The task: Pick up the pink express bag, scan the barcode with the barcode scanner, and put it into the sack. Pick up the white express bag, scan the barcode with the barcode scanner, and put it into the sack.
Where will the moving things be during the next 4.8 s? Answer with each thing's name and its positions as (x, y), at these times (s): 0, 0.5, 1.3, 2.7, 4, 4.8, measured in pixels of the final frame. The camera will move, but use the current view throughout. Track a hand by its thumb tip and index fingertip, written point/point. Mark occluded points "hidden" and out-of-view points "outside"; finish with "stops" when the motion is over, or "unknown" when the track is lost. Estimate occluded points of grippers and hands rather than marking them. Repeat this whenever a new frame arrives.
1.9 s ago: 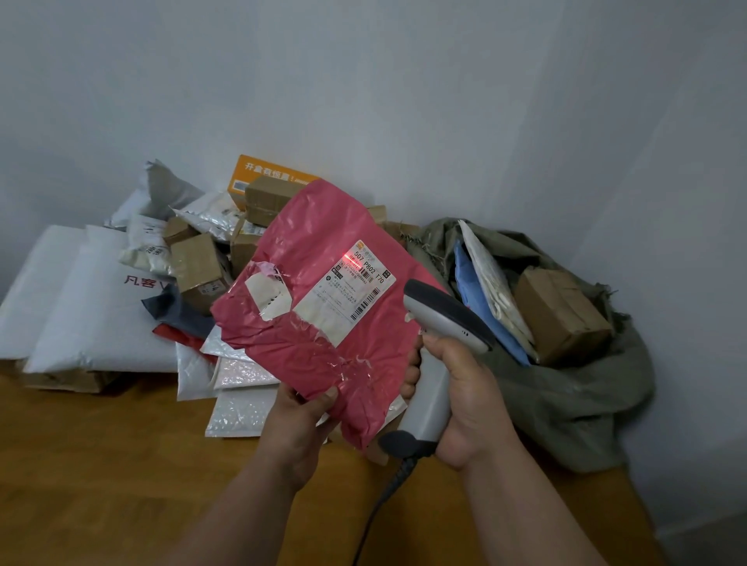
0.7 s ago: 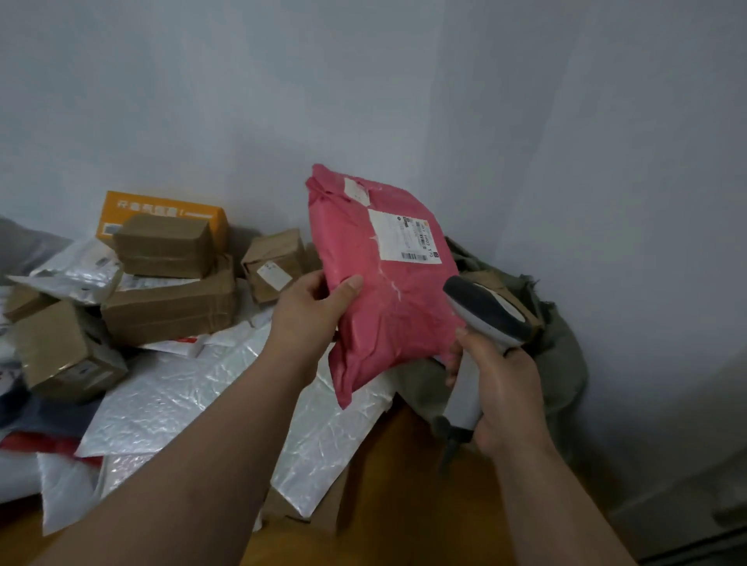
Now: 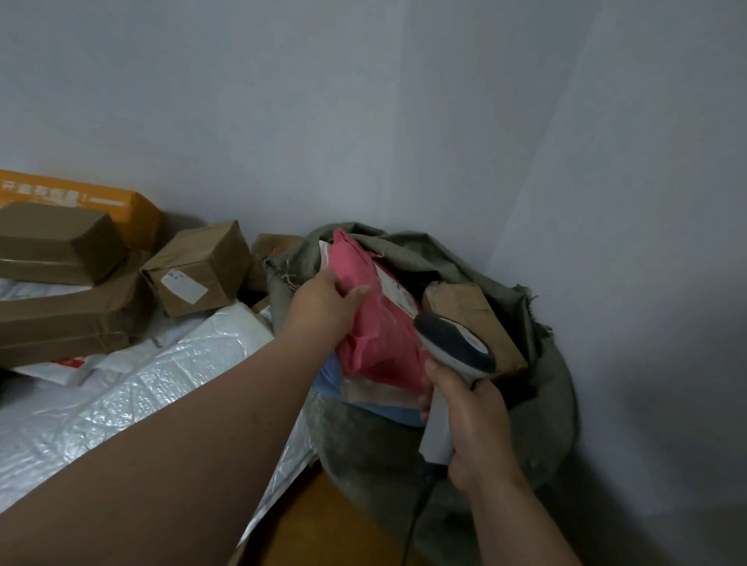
grey barcode scanner: (449, 376) (329, 381) (210, 479) outside outside outside
pink express bag: (379, 315) (367, 348) stops
large white bubble mailer marked 2002: (228, 391) (228, 391) (215, 436) outside (56, 532) outside
left hand: (362, 283)/(341, 293) (210, 334)/(207, 327) (106, 450)/(71, 405) outside outside outside
right hand: (427, 363)/(435, 358) (302, 374)/(302, 383) (177, 478)/(192, 474) outside outside outside

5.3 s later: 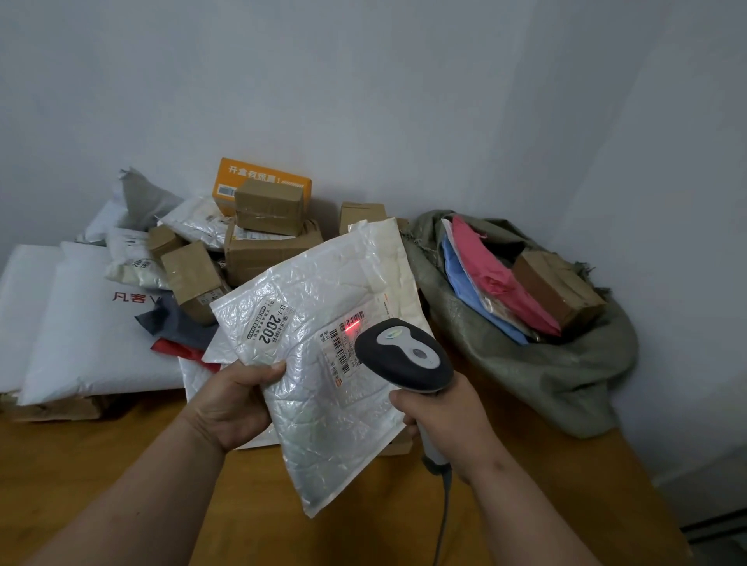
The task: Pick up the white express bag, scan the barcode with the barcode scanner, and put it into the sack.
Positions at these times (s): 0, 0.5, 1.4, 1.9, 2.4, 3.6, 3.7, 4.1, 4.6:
grey barcode scanner: (414, 380) (433, 381) (560, 314) (565, 294) (550, 310) (370, 330) (366, 328) (372, 325) (377, 312)
large white bubble mailer marked 2002: (327, 348) (346, 354) (450, 207) (501, 243) (489, 271) stops
white mailer with teal label: (222, 347) (222, 347) (222, 347) (222, 347) (222, 347) (222, 347) (222, 347) (254, 326) (283, 277)
left hand: (289, 372)/(306, 340) (309, 377)/(328, 347) (459, 215)/(447, 197) (506, 253)/(514, 250) (473, 265)/(454, 268) (312, 341)/(263, 318) (316, 348)/(266, 316) (276, 327)/(280, 307) (271, 254)/(265, 247)
right hand: (390, 396)/(393, 386) (407, 394)/(412, 378) (537, 292)/(548, 290) (546, 282)/(559, 278) (532, 303)/(539, 301) (349, 334)/(358, 331) (346, 334)/(355, 327) (352, 326)/(359, 323) (353, 311)/(364, 304)

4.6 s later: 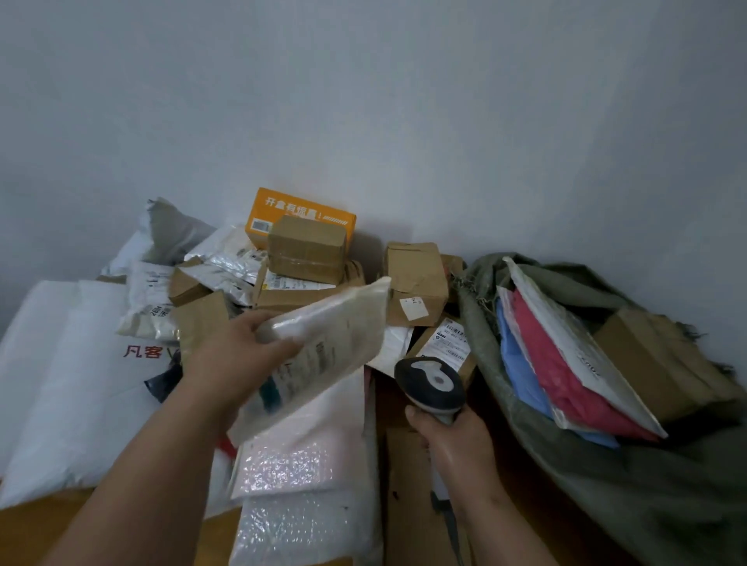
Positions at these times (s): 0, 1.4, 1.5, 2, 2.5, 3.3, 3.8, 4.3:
grey barcode scanner: (434, 411) (464, 492) (468, 499) (483, 507) (516, 487) (712, 457) (678, 418) (506, 412)
white mailer with teal label: (315, 354) (335, 345) (333, 346) (341, 352) (370, 349) (576, 318) (617, 372) (617, 372)
left hand: (301, 338)/(293, 323) (289, 379)/(295, 354) (290, 380)/(297, 354) (302, 388)/(308, 361) (335, 385)/(339, 355) (553, 328)/(548, 299) (543, 338)/(516, 317) (356, 379)/(334, 365)
right hand: (403, 408)/(417, 395) (422, 505)/(422, 474) (428, 516)/(426, 479) (441, 519)/(437, 497) (469, 486)/(471, 465) (673, 438)/(678, 439) (646, 406)/(649, 403) (476, 406)/(478, 406)

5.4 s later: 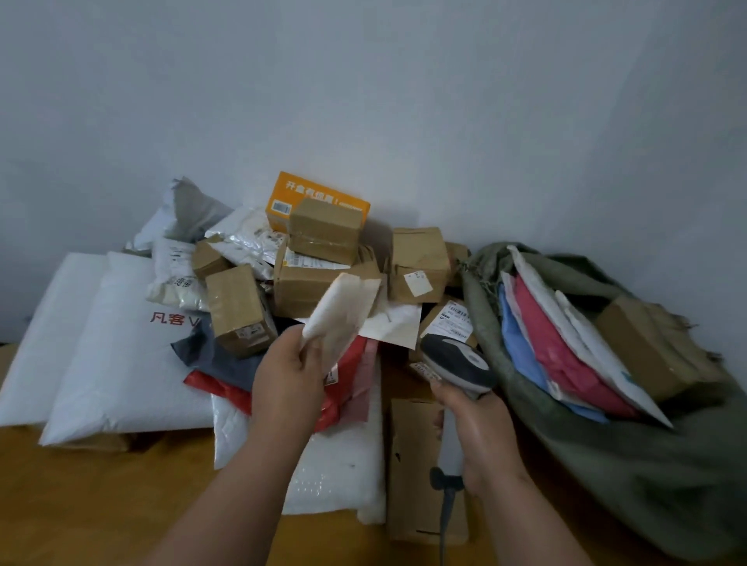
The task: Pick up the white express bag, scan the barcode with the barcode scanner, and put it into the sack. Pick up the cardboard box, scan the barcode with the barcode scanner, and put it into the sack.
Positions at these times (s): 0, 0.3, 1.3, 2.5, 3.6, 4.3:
grey barcode scanner: (454, 392) (480, 402) (452, 404) (500, 400) (629, 352) (383, 374)
small pinkish-white bubble mailer: (338, 321) (351, 335) (333, 315) (396, 276) (609, 347) (609, 347)
left hand: (312, 334)/(324, 331) (305, 345)/(300, 335) (319, 377)/(316, 350) (370, 329)/(368, 306) (510, 289)/(509, 282) (282, 339)/(279, 330)
right hand: (429, 381)/(438, 381) (450, 393)/(456, 393) (420, 395)/(414, 395) (470, 378)/(470, 376) (602, 342)/(604, 335) (356, 370)/(360, 383)

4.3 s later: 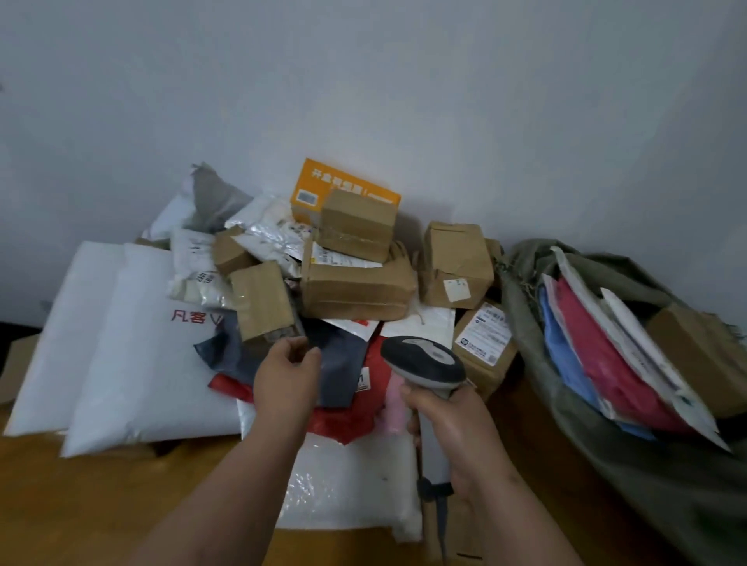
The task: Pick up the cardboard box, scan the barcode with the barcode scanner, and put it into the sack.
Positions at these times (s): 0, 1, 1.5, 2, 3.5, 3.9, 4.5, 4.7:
grey barcode scanner: (428, 394) (364, 385) (324, 411) (388, 437) (599, 453) outside outside outside
small cardboard box with 060 label: (267, 308) (254, 315) (272, 331) (316, 350) (486, 327) (648, 293) (649, 315) (654, 311)
left hand: (312, 347)/(308, 337) (254, 346)/(217, 323) (249, 402)/(234, 346) (301, 433)/(285, 366) (508, 399)/(461, 334) (693, 328)/(614, 286) (700, 316)/(643, 314) (698, 306)/(654, 298)
right hand: (399, 388)/(402, 403) (334, 378)/(352, 364) (285, 409)/(302, 402) (344, 437)/(349, 442) (558, 431)/(566, 433) (714, 415)/(722, 416) (745, 379)/outside (732, 376)/outside

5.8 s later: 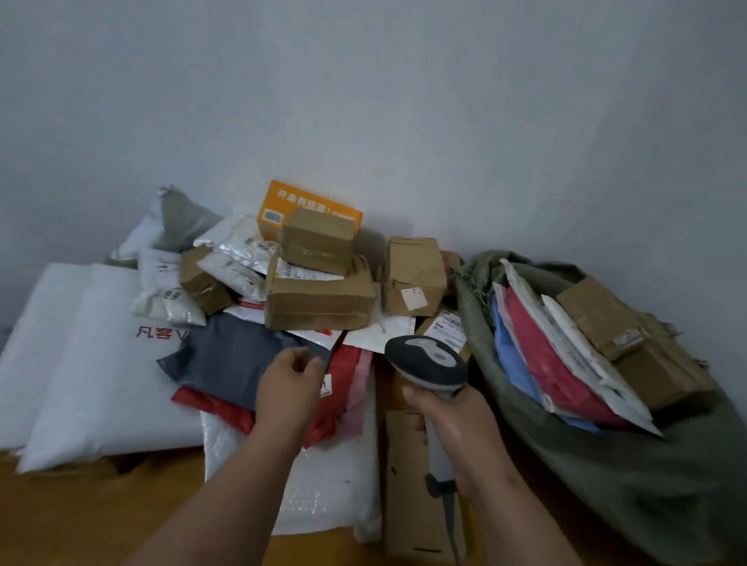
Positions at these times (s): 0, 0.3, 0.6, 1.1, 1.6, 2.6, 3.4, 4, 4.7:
grey barcode scanner: (431, 392) (416, 357) (392, 293) (365, 280) (369, 297) (424, 372) (365, 395) (373, 398) (452, 411)
small taped cardboard box: (317, 240) (317, 240) (317, 240) (327, 247) (326, 239) (356, 317) (304, 298) (318, 303) (385, 306)
left hand: (313, 357)/(307, 351) (303, 330)/(293, 321) (309, 275)/(280, 248) (325, 260)/(326, 201) (321, 251)/(318, 199) (331, 329)/(343, 318) (289, 355)/(287, 320) (298, 362)/(296, 324) (366, 362)/(369, 327)
right hand: (402, 391)/(409, 391) (389, 351)/(397, 346) (369, 290)/(375, 287) (345, 273)/(355, 274) (349, 291)/(359, 288) (390, 362)/(399, 342) (328, 396)/(343, 351) (337, 394)/(350, 359) (416, 394)/(434, 366)

